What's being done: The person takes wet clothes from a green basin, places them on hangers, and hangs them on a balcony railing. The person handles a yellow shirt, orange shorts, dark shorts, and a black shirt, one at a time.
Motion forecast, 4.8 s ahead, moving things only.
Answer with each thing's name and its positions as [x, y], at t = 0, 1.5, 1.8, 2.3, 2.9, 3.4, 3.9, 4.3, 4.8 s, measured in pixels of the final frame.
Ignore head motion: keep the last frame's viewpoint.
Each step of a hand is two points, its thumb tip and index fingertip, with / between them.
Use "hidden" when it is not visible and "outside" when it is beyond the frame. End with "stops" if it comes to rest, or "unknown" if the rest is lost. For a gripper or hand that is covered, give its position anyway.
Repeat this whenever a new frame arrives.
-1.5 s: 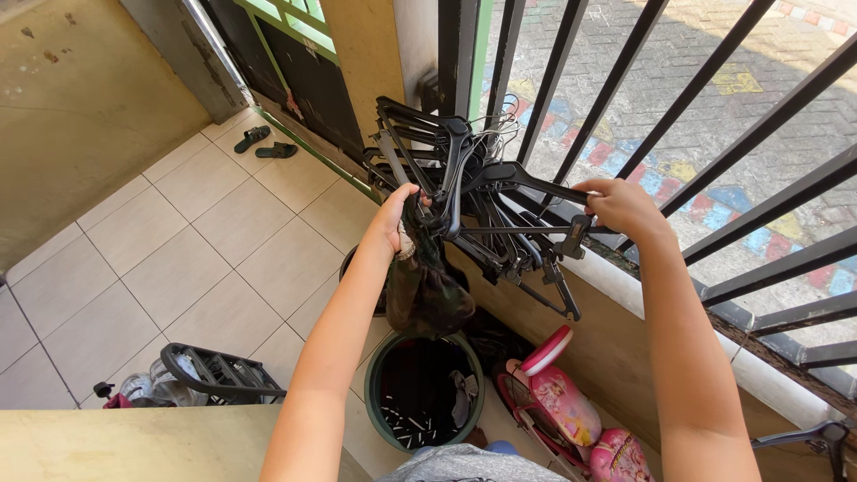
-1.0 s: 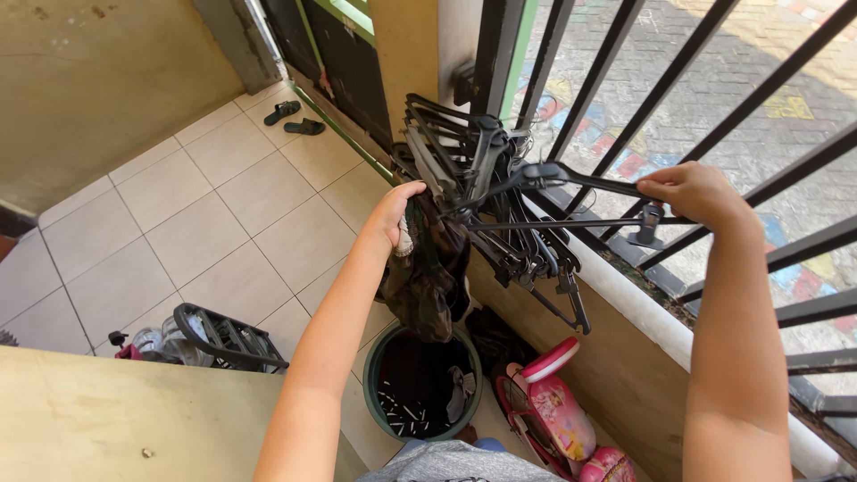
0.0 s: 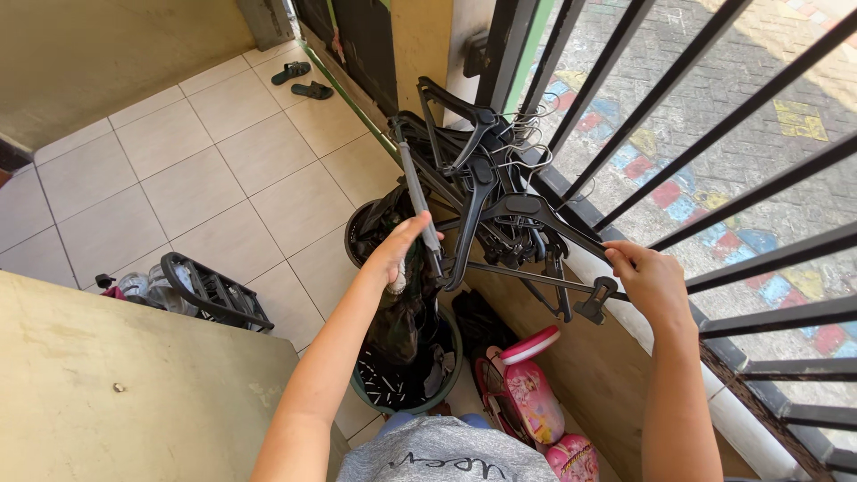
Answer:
black clip hanger: [525, 236] [598, 321] [665, 336] [709, 364] [639, 345] [587, 296] [535, 334] [630, 429] [588, 448]
camouflage shorts: [402, 311] [432, 359] [472, 328] [489, 334] [468, 336] [430, 395] outside outside outside
black hanger with grey bar: [446, 208] [463, 234] [486, 220] [497, 211] [492, 223] [495, 238] stops
left hand: [425, 218]/[436, 229] [463, 252]/[462, 252] [489, 231]/[485, 234] [504, 229]/[495, 238] [479, 238]/[468, 237] [424, 334]/[433, 314] [439, 409]/[438, 401] [499, 440]/[496, 424] [542, 409]/[540, 394]
right hand: [610, 251]/[608, 245] [706, 401]/[709, 381] [799, 421]/[802, 403] outside [790, 402]/[787, 386] [693, 353]/[680, 343] [631, 363]/[623, 352] [563, 446]/[546, 398] [584, 403]/[539, 389]

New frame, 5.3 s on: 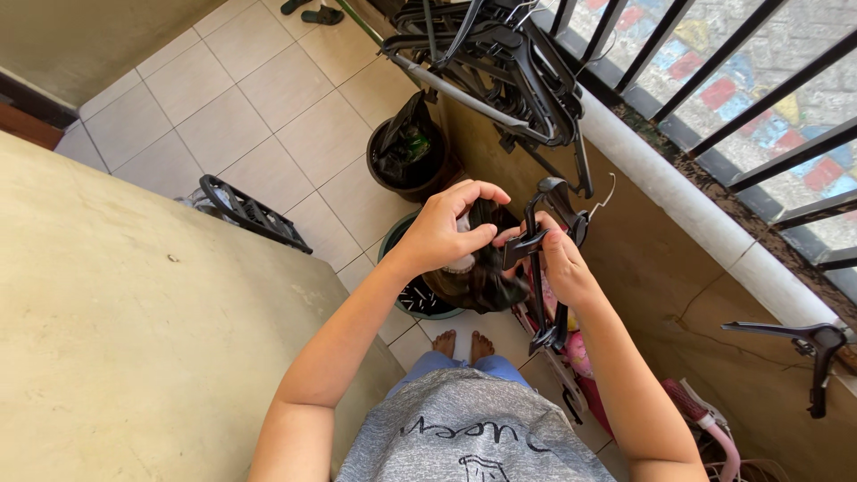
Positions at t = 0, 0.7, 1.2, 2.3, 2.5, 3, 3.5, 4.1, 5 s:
black clip hanger: [549, 254] [535, 248] [552, 248] [586, 208] [596, 227] [494, 133] [437, 93] [443, 142] [415, 252]
camouflage shorts: [475, 270] [438, 289] [455, 287] [456, 281] [441, 282] [419, 281] [439, 238] [463, 258] [468, 282]
left hand: [491, 230]/[501, 200] [441, 234]/[447, 198] [441, 249]/[447, 241] [445, 246]/[445, 226] [444, 249]/[446, 232] [352, 207]/[355, 196] [315, 196]/[323, 196] [358, 230]/[354, 238] [430, 244]/[431, 222]
right hand: [555, 229]/[518, 231] [529, 232]/[507, 224] [521, 225]/[508, 219] [507, 250]/[501, 234] [480, 241]/[464, 226] [483, 273]/[482, 265] [550, 191]/[562, 184] [538, 205]/[543, 201] [485, 255]/[485, 232]

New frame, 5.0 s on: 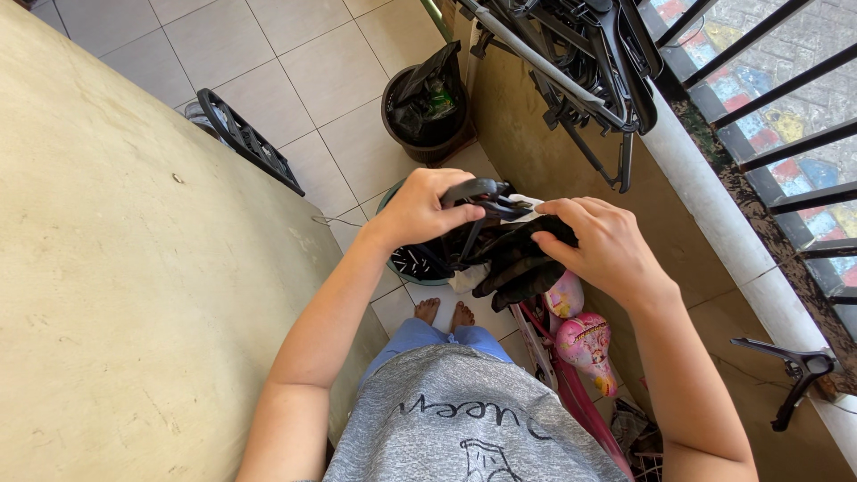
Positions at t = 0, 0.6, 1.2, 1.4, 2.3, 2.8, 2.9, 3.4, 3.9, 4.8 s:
black clip hanger: [462, 221] [464, 227] [423, 217] [449, 211] [774, 319] outside outside outside hidden hidden
camouflage shorts: [516, 261] [519, 262] [488, 269] [495, 272] [640, 365] outside outside outside outside hidden
left hand: [480, 216]/[484, 192] [490, 221]/[489, 205] [521, 232]/[513, 202] [538, 243]/[537, 198] [707, 253]/[756, 218] [851, 417]/outside outside outside unknown
right hand: [539, 236]/[543, 212] [542, 217]/[551, 212] [531, 241]/[538, 192] [550, 243]/[556, 219] outside/[844, 473] outside outside outside unknown

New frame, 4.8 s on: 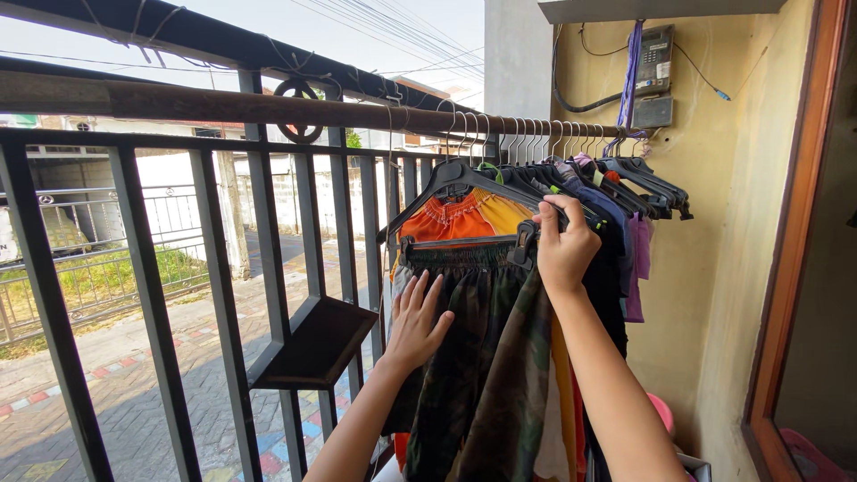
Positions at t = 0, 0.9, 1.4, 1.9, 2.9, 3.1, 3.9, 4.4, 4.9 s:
black clip hanger: [462, 204] [459, 255] [459, 255] hidden hidden hidden hidden hidden hidden
camouflage shorts: [475, 361] [462, 417] [462, 417] [462, 417] hidden hidden hidden hidden hidden
left hand: [450, 313]/[438, 276] [417, 366]/[399, 326] [370, 469]/[341, 423] outside unknown
right hand: [540, 202]/[546, 201] [459, 351]/[469, 309] [387, 469]/[379, 421] outside outside unknown

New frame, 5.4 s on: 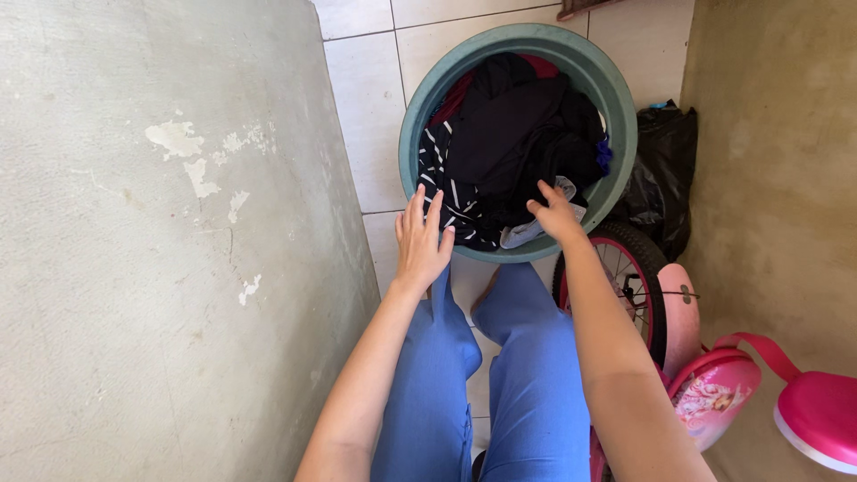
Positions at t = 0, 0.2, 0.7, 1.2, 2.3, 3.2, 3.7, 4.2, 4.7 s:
black shirt: [520, 141] [523, 140] [545, 136] [611, 194] outside hidden hidden hidden hidden
left hand: [449, 230]/[438, 193] [449, 235]/[436, 198] [455, 264]/[435, 210] [441, 339]/[283, 209] unknown
right hand: [529, 202]/[540, 179] [536, 186]/[543, 170] [627, 185]/[639, 157] outside unknown

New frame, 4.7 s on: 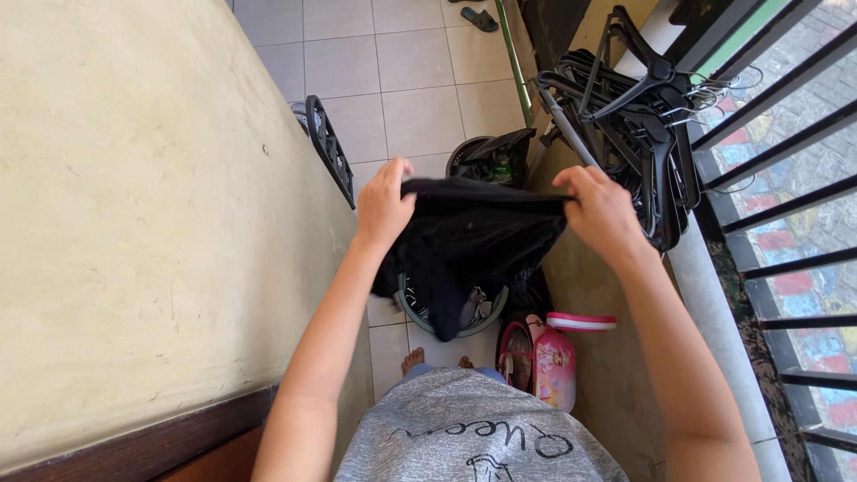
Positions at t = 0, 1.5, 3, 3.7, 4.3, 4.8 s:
black shirt: [462, 244] [472, 264] [477, 233] [477, 224] [413, 229] [403, 266]
plain black hanger: [636, 70] [636, 70] [667, 82] [577, 83] [550, 191] [480, 204]
left hand: [407, 191]/[405, 178] [411, 211]/[418, 215] [461, 188]/[482, 161] [448, 174]/[466, 145] [392, 177]/[419, 152] [418, 209]/[434, 172]
right hand: [572, 202]/[560, 183] [563, 228]/[553, 209] [641, 135]/[667, 124] [626, 174]/[611, 172] [659, 201]/[655, 218] [576, 194]/[583, 199]

